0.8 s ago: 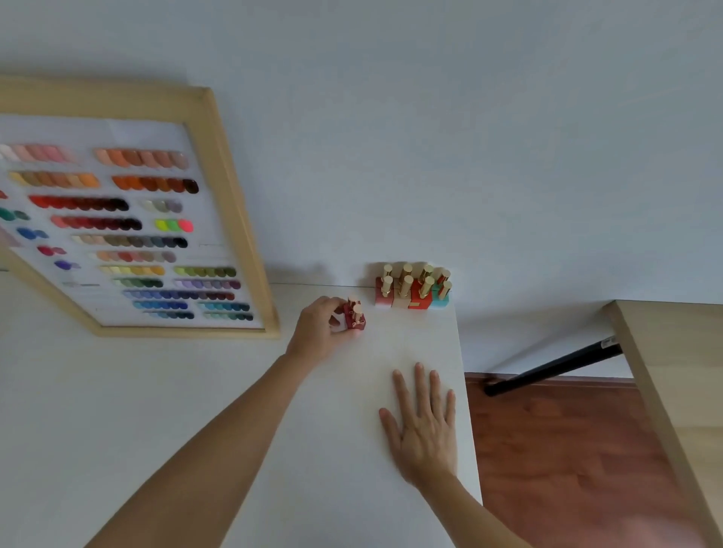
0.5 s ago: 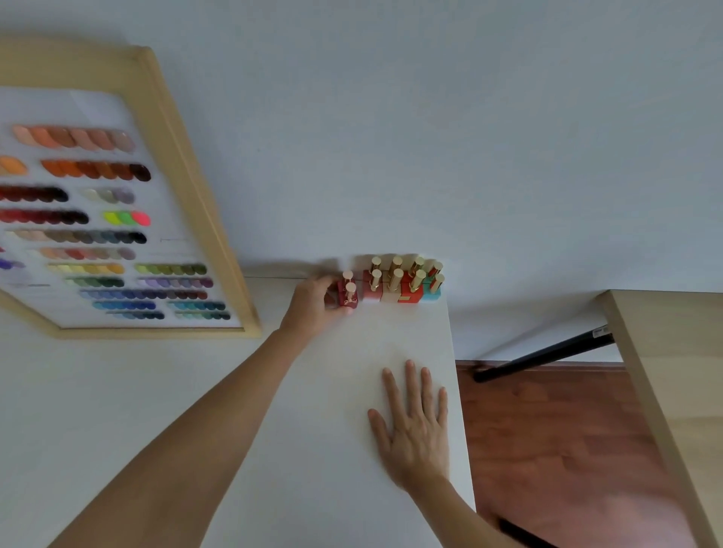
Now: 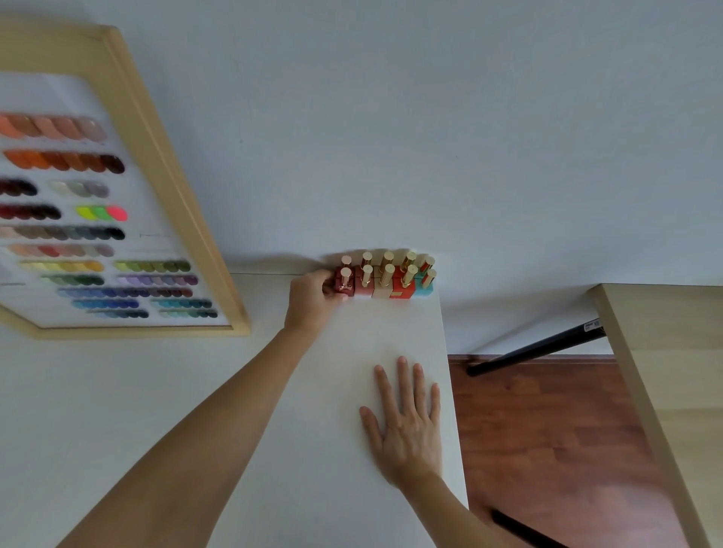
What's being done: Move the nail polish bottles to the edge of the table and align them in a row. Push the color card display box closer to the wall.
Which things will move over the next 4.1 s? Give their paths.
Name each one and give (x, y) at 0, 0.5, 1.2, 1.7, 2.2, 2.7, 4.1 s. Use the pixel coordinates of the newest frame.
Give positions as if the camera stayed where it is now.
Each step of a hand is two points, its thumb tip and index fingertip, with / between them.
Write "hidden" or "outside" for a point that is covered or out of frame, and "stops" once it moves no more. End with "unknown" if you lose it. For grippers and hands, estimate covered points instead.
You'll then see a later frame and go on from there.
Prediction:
left hand: (343, 301)/(340, 288) (344, 317)/(336, 302) (79, 473)/(73, 436) outside outside outside outside
right hand: (368, 406)/(384, 367) (370, 406)/(387, 366) (224, 419)/(237, 369) outside outside outside outside

